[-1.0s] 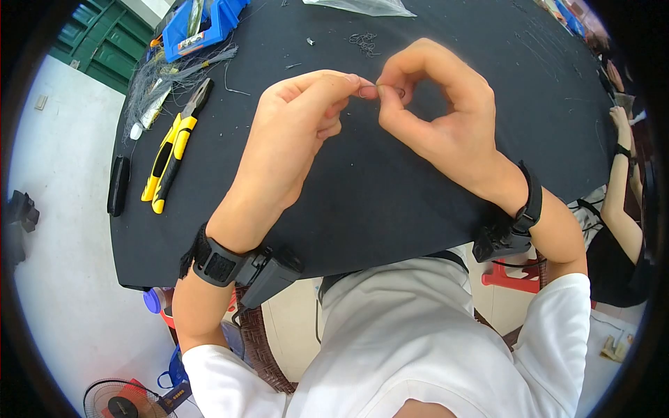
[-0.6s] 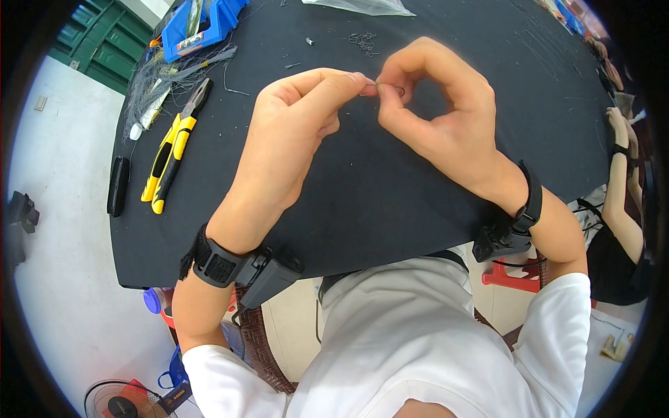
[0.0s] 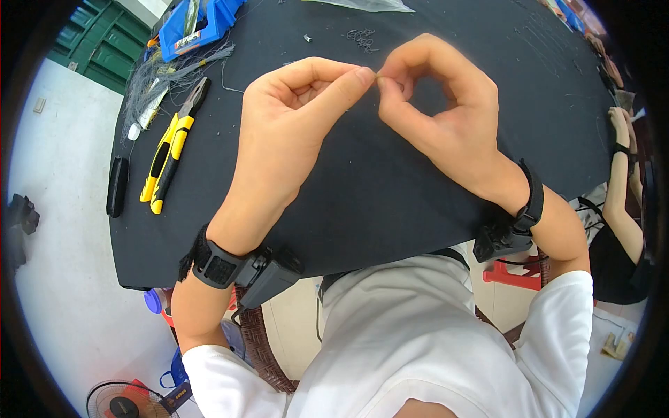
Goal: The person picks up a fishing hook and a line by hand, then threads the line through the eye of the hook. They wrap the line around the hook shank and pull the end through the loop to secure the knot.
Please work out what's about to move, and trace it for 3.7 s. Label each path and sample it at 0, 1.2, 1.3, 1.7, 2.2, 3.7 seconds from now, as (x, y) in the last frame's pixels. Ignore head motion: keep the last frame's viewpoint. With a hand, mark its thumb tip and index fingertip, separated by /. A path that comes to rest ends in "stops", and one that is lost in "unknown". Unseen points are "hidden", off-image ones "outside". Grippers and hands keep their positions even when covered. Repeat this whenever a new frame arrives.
small metal fishing hook: (389, 80) (372, 80) (372, 80) (397, 93) (353, 59) (381, 101)
thin gray fishing line: hidden hidden hidden hidden (354, 71) (402, 163)
left hand: (363, 78)/(370, 72) (355, 75)/(357, 74) (354, 73)/(358, 76) (372, 75)/(382, 77) (327, 49)/(345, 52) (372, 90)/(373, 86)
right hand: (391, 87)/(393, 77) (389, 83)/(377, 65) (389, 85)/(377, 69) (345, 149)/(333, 124) (392, 47)/(384, 40) (406, 105)/(412, 103)

